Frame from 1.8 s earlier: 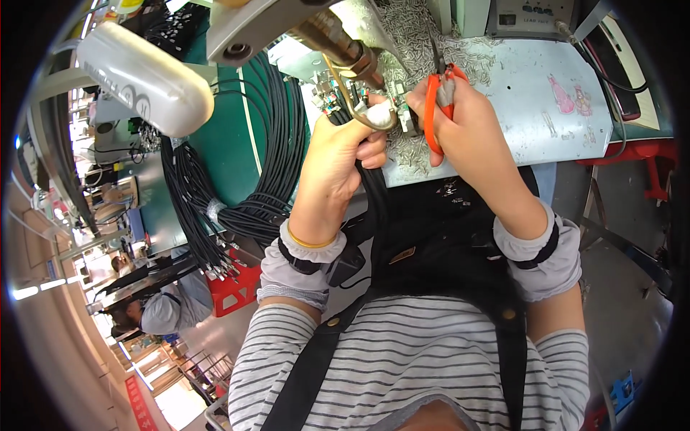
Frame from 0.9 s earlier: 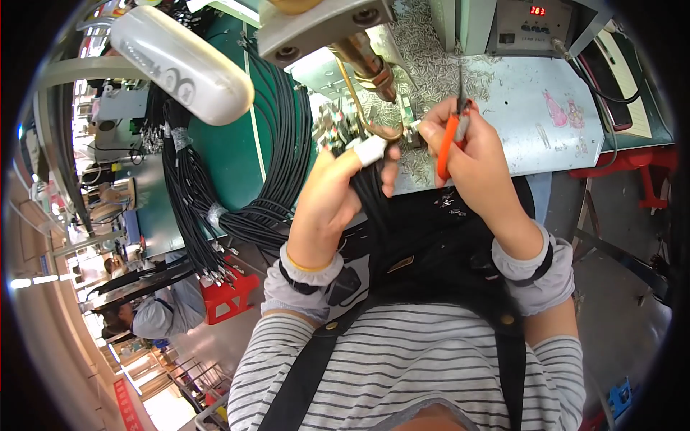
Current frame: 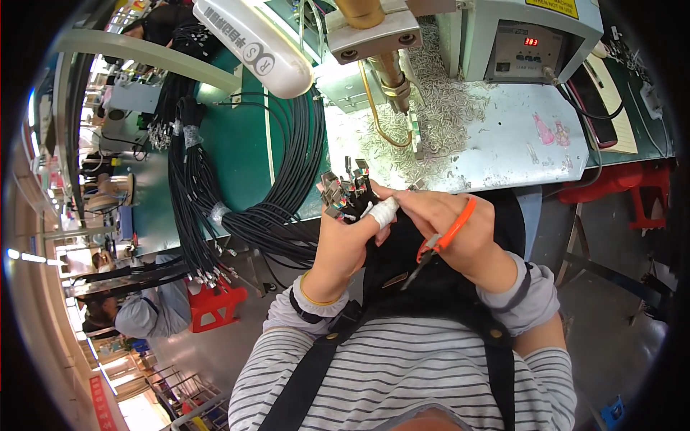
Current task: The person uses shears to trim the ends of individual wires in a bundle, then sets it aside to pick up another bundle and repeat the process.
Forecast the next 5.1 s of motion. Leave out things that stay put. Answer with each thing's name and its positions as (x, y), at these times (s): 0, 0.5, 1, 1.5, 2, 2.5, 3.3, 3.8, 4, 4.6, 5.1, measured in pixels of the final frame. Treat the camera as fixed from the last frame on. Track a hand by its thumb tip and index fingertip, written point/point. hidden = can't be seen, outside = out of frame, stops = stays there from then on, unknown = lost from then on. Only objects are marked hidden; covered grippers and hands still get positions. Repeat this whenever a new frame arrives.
orange-handled shears: (440, 244) (450, 230) (443, 219) (438, 217) (439, 123) (435, 124) (447, 181) (494, 179) (483, 197) (469, 228) (456, 214)
bundle of black cables with metal connectors: (351, 198) (367, 223) (347, 201) (354, 173) (358, 128) (362, 136) (368, 204) (424, 193) (409, 185) (363, 207) (364, 212)
left hand: (390, 209)/(388, 195) (403, 215)/(397, 198) (394, 209)/(388, 194) (392, 183)/(392, 173) (390, 132)/(390, 127) (393, 135)/(388, 125) (415, 210)/(415, 196) (429, 216)/(430, 198) (413, 203)/(419, 187) (399, 224)/(403, 204) (407, 218)/(398, 198)
right hand: (418, 205)/(411, 189) (421, 203)/(423, 198) (416, 217)/(430, 215) (411, 221)/(424, 231) (417, 130)/(423, 134) (416, 136)/(422, 134) (407, 178)/(409, 176) (458, 164)/(457, 165) (437, 174)/(432, 155) (429, 210)/(425, 203) (424, 197)/(422, 195)

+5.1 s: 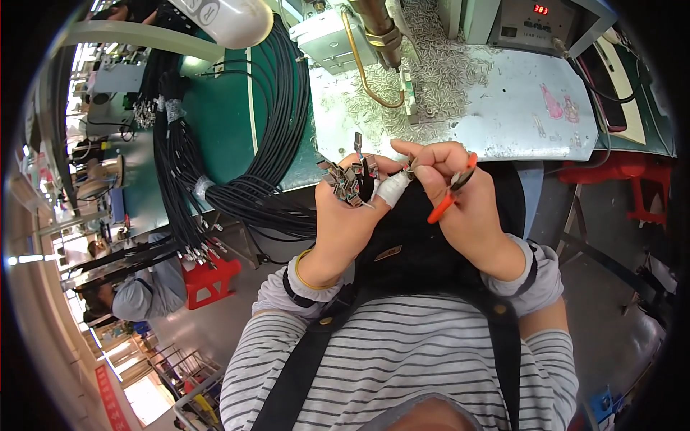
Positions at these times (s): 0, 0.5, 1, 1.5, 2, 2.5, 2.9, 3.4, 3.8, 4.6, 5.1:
orange-handled shears: (455, 186) (427, 194) (472, 146) (438, 82) (440, 83) (434, 148) (426, 218) (454, 194) (456, 216) (451, 233) (442, 182)
bundle of black cables with metal connectors: (351, 181) (342, 179) (349, 108) (345, 93) (348, 92) (360, 166) (340, 170) (340, 168) (342, 170) (344, 171) (342, 141)
left hand: (400, 188)/(390, 166) (392, 183)/(384, 167) (382, 111)/(384, 105) (384, 96)/(381, 94) (384, 101)/(383, 93) (397, 171)/(401, 154) (386, 180)/(388, 159) (385, 178)/(391, 166) (382, 180)/(397, 167) (391, 187)/(391, 172) (384, 149)/(383, 138)
right hand: (419, 167)/(417, 164) (406, 201)/(431, 198) (432, 143)/(434, 159) (415, 93)/(416, 98) (416, 92)/(417, 97) (416, 138)/(419, 136) (422, 162)/(417, 150) (413, 175)/(412, 164) (419, 176)/(416, 165) (427, 181)/(431, 172) (414, 181)/(434, 193)

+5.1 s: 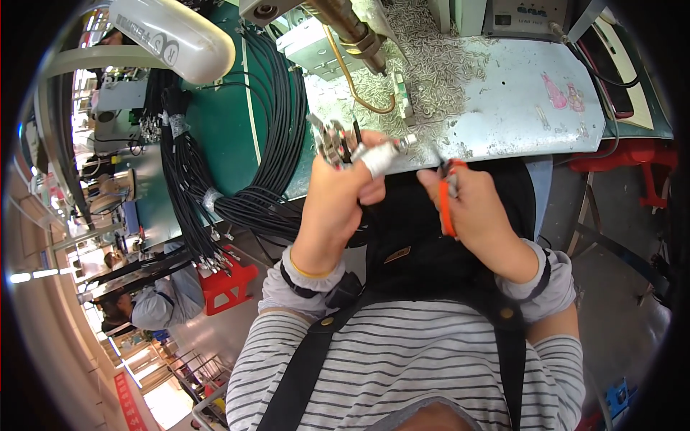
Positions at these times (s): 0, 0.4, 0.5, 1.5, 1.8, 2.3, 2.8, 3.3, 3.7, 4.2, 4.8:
orange-handled shears: (445, 183) (435, 81) (431, 82) (465, 119) (466, 149) (431, 79) (431, 81) (445, 90) (440, 136) (464, 193) (459, 191)
bundle of black cables with metal connectors: (339, 149) (341, 101) (339, 99) (341, 152) (341, 166) (340, 101) (339, 103) (335, 111) (374, 175) (347, 168) (342, 168)
left hand: (382, 154)/(381, 143) (380, 98)/(379, 93) (376, 98)/(379, 93) (385, 159)/(391, 144) (390, 171)/(390, 151) (382, 101)/(379, 96) (380, 101)/(375, 93) (379, 110)/(379, 105) (406, 175)/(410, 153) (393, 171)/(392, 154) (391, 176)/(387, 164)
right hand: (415, 184)/(438, 195) (411, 94)/(418, 100) (408, 94)/(415, 99) (423, 125)/(428, 137) (421, 149)/(422, 161) (412, 90)/(421, 93) (405, 94)/(413, 93) (413, 98)/(421, 102) (416, 141)/(417, 119) (429, 162)/(424, 151) (427, 178)/(420, 162)

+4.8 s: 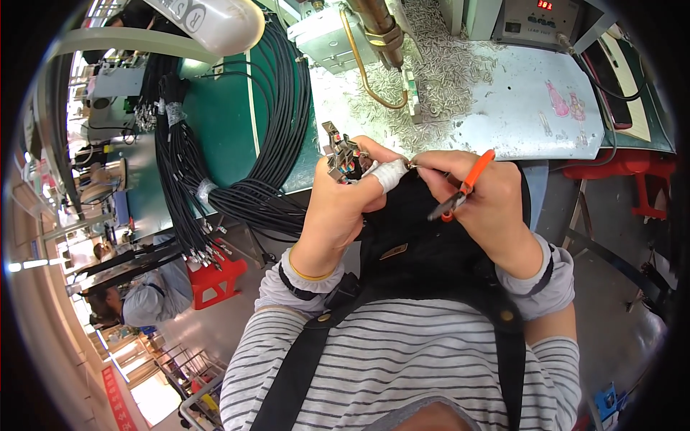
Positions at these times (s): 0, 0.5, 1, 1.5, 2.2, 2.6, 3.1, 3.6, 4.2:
orange-handled shears: (464, 190) (485, 195) (477, 201) (461, 228) (451, 182) (443, 81) (439, 90) (473, 110) (582, 145)
bundle of black cables with metal connectors: (347, 162) (359, 163) (366, 171) (360, 169) (348, 144) (347, 97) (346, 96) (337, 125) (351, 179)
left hand: (396, 171)/(393, 160) (407, 172)/(409, 158) (418, 183)/(420, 164) (412, 180)/(407, 158) (398, 151)/(395, 138) (388, 95)/(385, 91) (387, 95)/(383, 93) (382, 135)/(389, 119) (396, 195)/(396, 145)
right hand: (432, 175)/(427, 159) (438, 175)/(436, 159) (443, 180)/(443, 160) (441, 182)/(443, 167) (426, 188)/(444, 190) (422, 95)/(428, 97) (420, 100)/(422, 99) (439, 107)/(441, 110) (523, 122)/(531, 99)

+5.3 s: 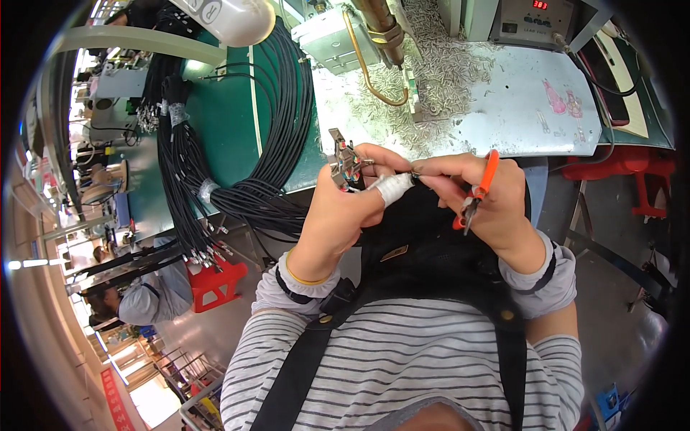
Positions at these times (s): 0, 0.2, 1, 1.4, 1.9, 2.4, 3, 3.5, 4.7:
orange-handled shears: (478, 194) (456, 225) (437, 187) (474, 131) (441, 85) (445, 88) (449, 148) (460, 140) (475, 192)
bundle of black cables with metal connectors: (347, 169) (358, 167) (348, 172) (350, 106) (348, 95) (348, 95) (379, 179) (373, 182) (352, 168)
left hand: (403, 184)/(402, 166) (409, 187)/(408, 167) (405, 173)/(397, 155) (391, 107)/(391, 100) (391, 97)/(387, 94) (390, 102)/(387, 96) (414, 183)/(421, 171) (399, 166)/(398, 152) (402, 185)/(396, 160)
right hand: (431, 181)/(428, 165) (435, 177)/(431, 168) (420, 194)/(446, 197) (437, 126)/(441, 140) (417, 94)/(424, 96) (420, 97)/(428, 99) (411, 152)/(423, 156) (424, 146)/(429, 167) (430, 171)/(430, 163)

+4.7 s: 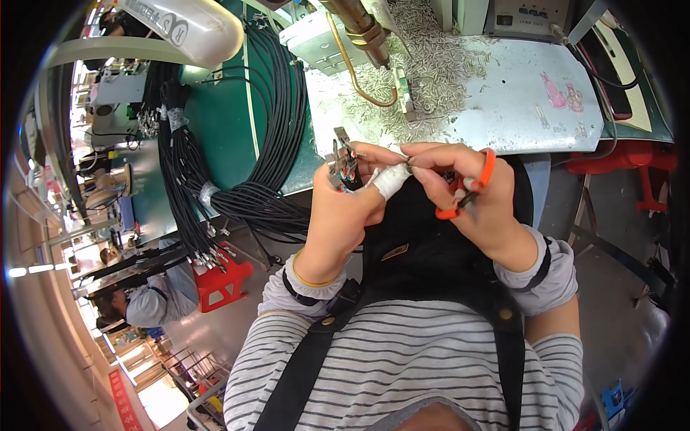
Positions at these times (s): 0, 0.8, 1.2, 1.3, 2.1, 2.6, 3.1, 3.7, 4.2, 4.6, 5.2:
orange-handled shears: (470, 192) (432, 194) (442, 198) (468, 159) (435, 78) (459, 103) (477, 137) (435, 237) (453, 148) (448, 157) (461, 209)
bundle of black cables with metal connectors: (345, 170) (338, 179) (342, 126) (340, 104) (342, 91) (337, 113) (354, 170) (328, 170) (367, 180) (354, 179) (350, 173)
left hand: (396, 185)/(390, 160) (387, 182)/(380, 164) (381, 133)/(379, 126) (376, 107)/(376, 103) (381, 91)/(374, 93) (376, 115)/(384, 109) (392, 164)/(403, 157) (364, 162)/(374, 136) (402, 181)/(408, 167) (394, 180)/(395, 154) (394, 179)/(392, 163)
right hand: (424, 171)/(423, 163) (412, 209)/(435, 194) (412, 192)/(431, 208) (420, 161)/(433, 180) (410, 89)/(415, 91) (425, 105)/(426, 111) (418, 150)/(411, 123) (434, 220)/(429, 208) (413, 155)/(405, 135) (414, 146)/(411, 122) (424, 176)/(419, 162)

